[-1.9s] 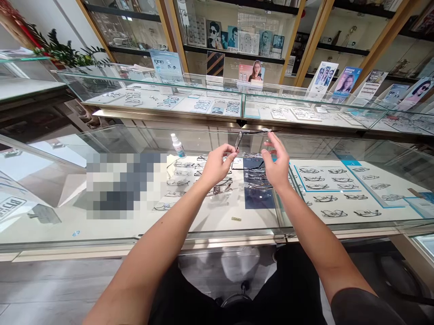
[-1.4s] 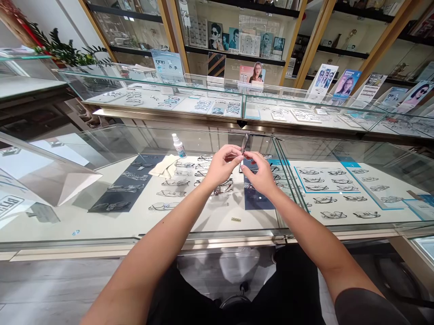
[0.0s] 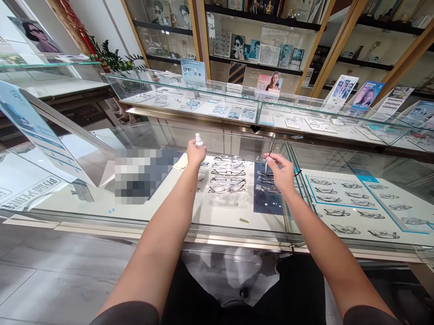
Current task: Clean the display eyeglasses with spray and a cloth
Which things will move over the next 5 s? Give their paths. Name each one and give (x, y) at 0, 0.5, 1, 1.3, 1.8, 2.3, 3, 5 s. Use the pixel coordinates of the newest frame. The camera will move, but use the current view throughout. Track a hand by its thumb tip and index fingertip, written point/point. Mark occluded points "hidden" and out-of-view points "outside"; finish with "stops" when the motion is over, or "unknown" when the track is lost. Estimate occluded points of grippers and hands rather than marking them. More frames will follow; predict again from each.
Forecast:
dark-framed eyeglasses: (269, 155) (276, 151) (272, 153) (263, 157) (261, 156) (275, 151) (278, 151) (266, 143)
small white spray bottle: (212, 142) (221, 141) (235, 147) (245, 155) (247, 156) (255, 163) hidden (204, 143)
right hand: (267, 158)/(264, 157) (275, 153)/(271, 155) (273, 154)/(267, 157) (265, 159)/(259, 163) (264, 159)/(259, 164) (278, 150)/(273, 153) (280, 149)/(276, 152) (268, 144)/(263, 148)

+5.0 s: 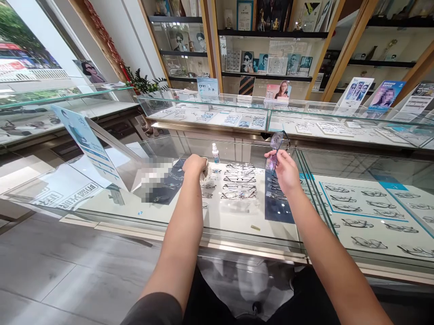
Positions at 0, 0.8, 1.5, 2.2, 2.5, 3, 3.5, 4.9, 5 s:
dark-framed eyeglasses: (275, 151) (274, 156) (273, 156) (275, 154) (276, 155) (264, 164) (267, 162) (270, 159) (270, 159)
cream cleaning cloth: (205, 169) (277, 154) (264, 168) (268, 168) (269, 171) (266, 174) (270, 168) (274, 170) (275, 169)
left hand: (210, 158)/(204, 159) (240, 146)/(235, 145) (250, 163)/(260, 162) (255, 159)/(256, 159) (260, 160)/(256, 159) (257, 159)/(249, 159) (253, 158)/(243, 153) (263, 151)/(253, 159) (265, 151)/(253, 157)
right hand: (276, 152)/(272, 155) (278, 157)/(271, 161) (277, 157)/(272, 160) (278, 155)/(273, 158) (279, 155)/(275, 160) (270, 165)/(265, 171) (271, 162)/(266, 167) stops

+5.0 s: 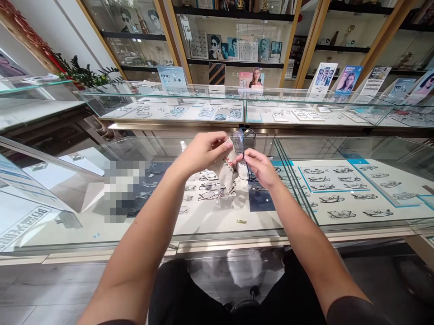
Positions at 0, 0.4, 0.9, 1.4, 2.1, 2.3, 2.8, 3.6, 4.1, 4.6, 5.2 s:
dark-framed eyeglasses: (242, 153) (241, 156) (243, 155) (244, 155) (245, 162) (245, 161) (246, 161) (243, 163) (247, 162) (248, 160) (244, 164)
cream cleaning cloth: (229, 171) (225, 167) (221, 160) (224, 160) (233, 192) (236, 192) (239, 193) (233, 192) (240, 192) (238, 189) (231, 194)
left hand: (235, 145)/(224, 154) (234, 145)/(217, 148) (221, 142)/(212, 145) (227, 142)/(218, 145) (242, 175)/(232, 178) (243, 174)/(232, 178) (243, 174)/(230, 179) (237, 179)/(231, 181) (239, 186)/(235, 186) (230, 184)/(218, 183) (232, 185)/(224, 185)
right hand: (244, 156)/(240, 161) (245, 159)/(242, 164) (245, 157)/(242, 162) (247, 156)/(244, 162) (247, 163)/(242, 169) (247, 163)/(242, 169) (248, 163)/(244, 167) (244, 167)/(240, 172) (249, 164)/(246, 170) (251, 163)/(248, 168) (244, 169)/(241, 175)

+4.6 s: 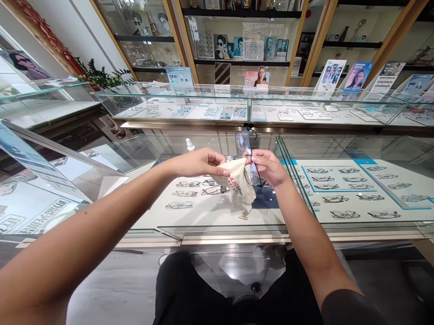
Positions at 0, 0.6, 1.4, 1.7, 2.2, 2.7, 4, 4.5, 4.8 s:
dark-framed eyeglasses: (248, 156) (244, 160) (256, 146) (255, 145) (245, 152) (240, 156) (239, 159) stops
cream cleaning cloth: (238, 183) (231, 188) (230, 172) (217, 148) (232, 150) (234, 155) (229, 157) (231, 155) (234, 156)
left hand: (230, 178)/(219, 178) (233, 180)/(225, 180) (234, 151)/(223, 153) (225, 133)/(216, 136) (235, 139)/(225, 142) (232, 147)/(225, 150) (231, 148)/(228, 147) (233, 149)/(234, 148) (232, 148)/(236, 151)
right hand: (251, 158)/(248, 164) (244, 164)/(242, 170) (257, 147)/(252, 152) (259, 146)/(254, 149) (246, 152)/(240, 154) (239, 156)/(236, 161) (237, 158)/(233, 164) stops

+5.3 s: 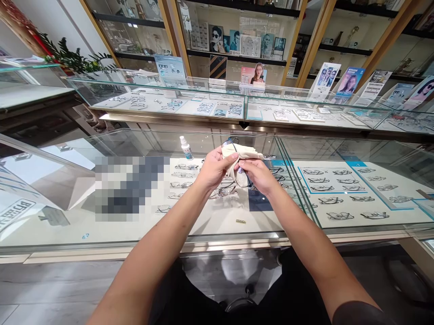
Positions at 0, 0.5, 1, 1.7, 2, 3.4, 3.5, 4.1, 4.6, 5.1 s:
dark-framed eyeglasses: (238, 163) (237, 164) (235, 162) (236, 162) (236, 162) (236, 162) (234, 163) (237, 160) (229, 168) (243, 152)
left hand: (241, 154)/(237, 155) (233, 147)/(234, 152) (235, 151)/(231, 149) (233, 154)/(234, 146) (238, 156)/(235, 145) (239, 155)/(235, 150) (238, 153)/(234, 150) (235, 152)/(233, 147) (225, 138)/(227, 154) (220, 137)/(229, 140)
right hand: (238, 163)/(236, 170) (235, 165)/(234, 172) (234, 161)/(232, 165) (238, 160)/(235, 164) (237, 161)/(233, 164) (237, 160)/(234, 165) (235, 162)/(232, 166) (237, 159)/(234, 165) (228, 169)/(225, 171) (246, 150)/(240, 155)

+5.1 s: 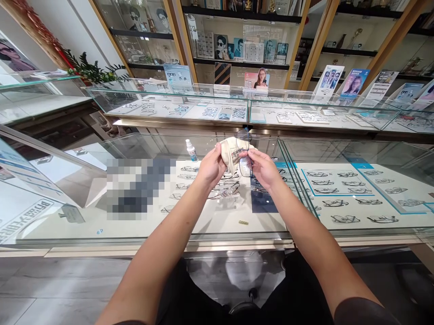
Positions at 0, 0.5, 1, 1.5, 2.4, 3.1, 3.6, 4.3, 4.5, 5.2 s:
dark-framed eyeglasses: (244, 153) (249, 148) (247, 149) (245, 150) (248, 149) (248, 149) (246, 149) (264, 138) (267, 137) (230, 188)
cream cleaning cloth: (233, 154) (239, 171) (241, 170) (240, 173) (241, 171) (241, 174) (242, 174) (232, 160) (231, 161) (221, 186)
left hand: (222, 139)/(231, 142) (245, 157)/(246, 164) (241, 152)/(248, 157) (246, 156)/(247, 168) (253, 177)/(251, 163) (242, 154)/(248, 156) (249, 162)/(250, 158) (227, 143)/(232, 156) (225, 142)/(230, 154) (232, 169)/(233, 179)
right hand: (247, 151)/(242, 156) (250, 149)/(245, 151) (247, 150)/(243, 154) (246, 153)/(241, 155) (248, 150)/(244, 154) (243, 153)/(240, 157) (245, 153)/(245, 154) (262, 142)/(261, 145) (267, 141)/(264, 143) (237, 193)/(232, 198)

